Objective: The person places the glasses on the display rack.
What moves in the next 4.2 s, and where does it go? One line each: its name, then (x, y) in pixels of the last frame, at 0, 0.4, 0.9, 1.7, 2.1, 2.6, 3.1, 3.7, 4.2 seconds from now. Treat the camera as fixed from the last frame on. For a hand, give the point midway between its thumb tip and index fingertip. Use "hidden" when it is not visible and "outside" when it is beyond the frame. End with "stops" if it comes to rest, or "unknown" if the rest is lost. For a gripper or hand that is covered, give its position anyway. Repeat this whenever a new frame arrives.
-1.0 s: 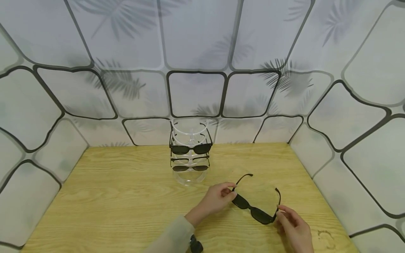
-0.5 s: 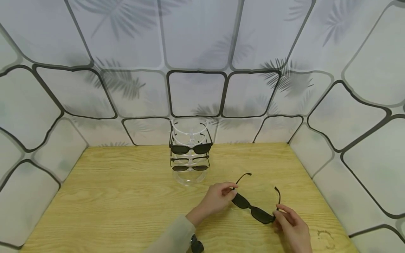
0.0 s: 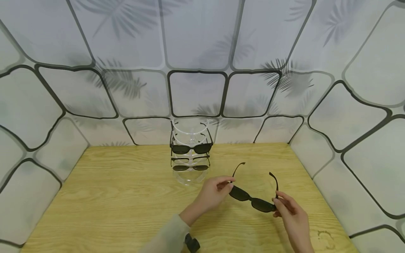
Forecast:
black sunglasses: (251, 199) (250, 186) (240, 169) (220, 151) (207, 146) (197, 143) (193, 138) stops
left hand: (235, 182) (232, 172) (219, 158) (197, 143) (183, 139) (174, 137) (170, 133) stops
right hand: (275, 194) (273, 179) (264, 161) (243, 139) (229, 133) (219, 130) (213, 125) stops

